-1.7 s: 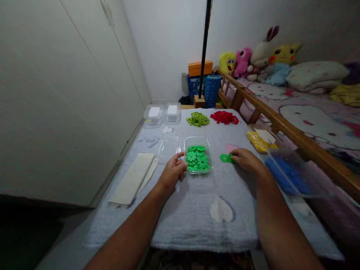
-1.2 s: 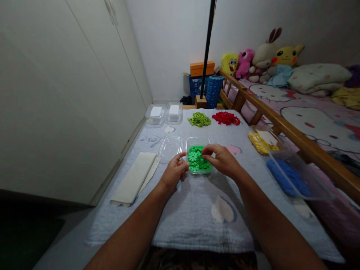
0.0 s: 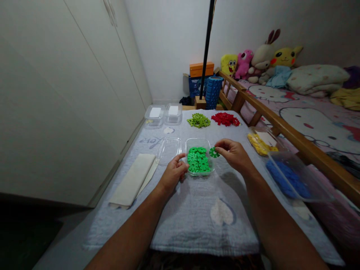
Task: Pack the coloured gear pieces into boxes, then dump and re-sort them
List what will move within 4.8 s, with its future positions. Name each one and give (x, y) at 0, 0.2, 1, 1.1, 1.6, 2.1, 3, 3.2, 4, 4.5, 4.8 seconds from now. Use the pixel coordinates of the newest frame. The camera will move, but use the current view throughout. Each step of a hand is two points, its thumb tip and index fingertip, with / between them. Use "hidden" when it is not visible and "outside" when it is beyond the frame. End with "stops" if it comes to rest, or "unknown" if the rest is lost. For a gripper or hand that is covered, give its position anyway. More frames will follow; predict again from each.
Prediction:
clear plastic lid: (170, 151) (170, 151) (170, 151) (170, 150) (169, 150) (171, 147) (189, 141) (198, 143) (200, 155) stops
green gear piece: (214, 152) (206, 154) hidden hidden hidden hidden hidden hidden hidden hidden hidden
left hand: (190, 165)/(187, 157) (190, 165)/(187, 157) (174, 165)/(176, 160) (176, 166)/(176, 161) (174, 160)/(176, 162) (176, 156)/(175, 160) (168, 149)/(167, 151) (180, 156)/(177, 159) (188, 165)/(182, 173) (190, 162)/(184, 171) (192, 163)/(186, 173)
right hand: (215, 149)/(215, 149) (207, 150)/(206, 152) (217, 152)/(215, 153) (217, 152)/(215, 153) (217, 152)/(215, 154) (218, 151)/(216, 151) (209, 148)/(208, 142) (207, 149)/(212, 135) (212, 153)/(209, 145) stops

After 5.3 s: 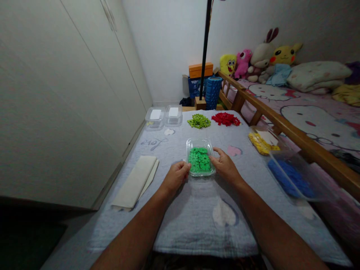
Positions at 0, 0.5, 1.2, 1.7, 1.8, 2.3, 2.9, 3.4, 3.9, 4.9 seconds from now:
right hand: (208, 156)/(208, 150) (207, 156)/(211, 149) (210, 168)/(210, 152) (210, 170)/(211, 152) (210, 169)/(211, 152) (209, 168)/(211, 152) (209, 170)/(211, 153) (208, 170)/(212, 155) (207, 170)/(209, 157) (210, 161)/(208, 158)

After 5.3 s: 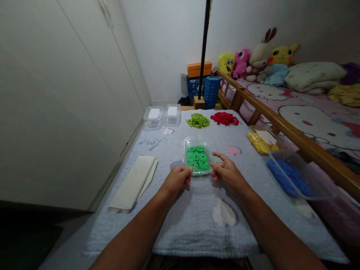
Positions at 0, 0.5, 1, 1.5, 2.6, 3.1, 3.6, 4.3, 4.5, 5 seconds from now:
clear plastic box of green gears: (197, 157) (198, 157) (198, 155) (189, 142) (187, 137) (184, 135) stops
clear plastic lid: (197, 154) (198, 154) (198, 152) (189, 138) (187, 133) (184, 131) stops
left hand: (193, 167)/(188, 179) (194, 167)/(189, 178) (192, 163)/(188, 176) (189, 162)/(183, 157) (178, 138)/(176, 144) (174, 139)/(174, 147) stops
right hand: (210, 162)/(211, 154) (210, 163)/(212, 152) (210, 159)/(210, 155) (195, 145)/(198, 142) (207, 142)/(206, 140) (217, 128)/(218, 125) (219, 120)/(232, 111) (224, 125)/(227, 119) (226, 127)/(226, 124) (218, 145)/(216, 142)

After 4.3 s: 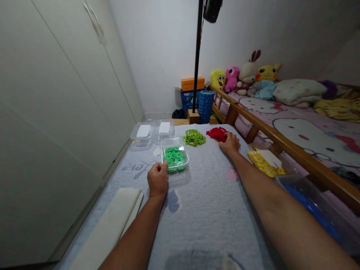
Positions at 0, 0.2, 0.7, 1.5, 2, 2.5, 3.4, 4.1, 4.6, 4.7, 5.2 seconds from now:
bunch of red gear pieces: (218, 134) (220, 135) (219, 139) (218, 137) (219, 145) (209, 173) stops
right hand: (221, 142)/(224, 135) (223, 145)/(224, 141) (216, 167)/(214, 164) (213, 140)/(215, 131) (221, 147)/(219, 144) (211, 175)/(208, 169) (211, 137)/(214, 131) (211, 140)/(213, 136) unknown

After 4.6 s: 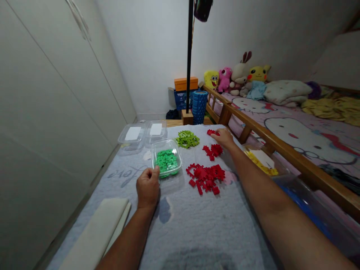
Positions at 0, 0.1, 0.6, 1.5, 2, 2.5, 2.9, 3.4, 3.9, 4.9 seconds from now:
bunch of red gear pieces: (206, 176) (206, 176) (206, 176) (208, 178) (201, 199) stops

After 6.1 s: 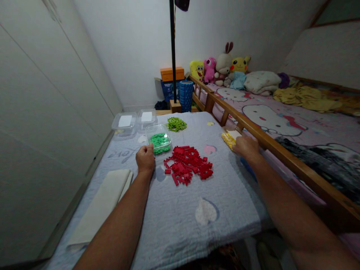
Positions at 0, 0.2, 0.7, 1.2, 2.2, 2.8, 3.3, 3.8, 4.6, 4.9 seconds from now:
clear plastic box of green gears: (160, 141) (160, 141) (160, 141) (160, 141) (160, 141) (160, 141) (159, 138) (171, 138) (197, 134) (196, 132)
clear plastic lid: (159, 137) (159, 137) (159, 137) (159, 137) (159, 137) (159, 137) (158, 135) (170, 135) (198, 129) (196, 128)
right hand: (235, 144)/(237, 145) (234, 145)/(237, 144) (240, 147)/(239, 145) (241, 146)/(239, 144) (236, 146)/(238, 145) (188, 146)/(189, 144) (157, 148)/(165, 135) (177, 149)/(175, 133) (199, 139)/(203, 129) (196, 138)/(197, 137)

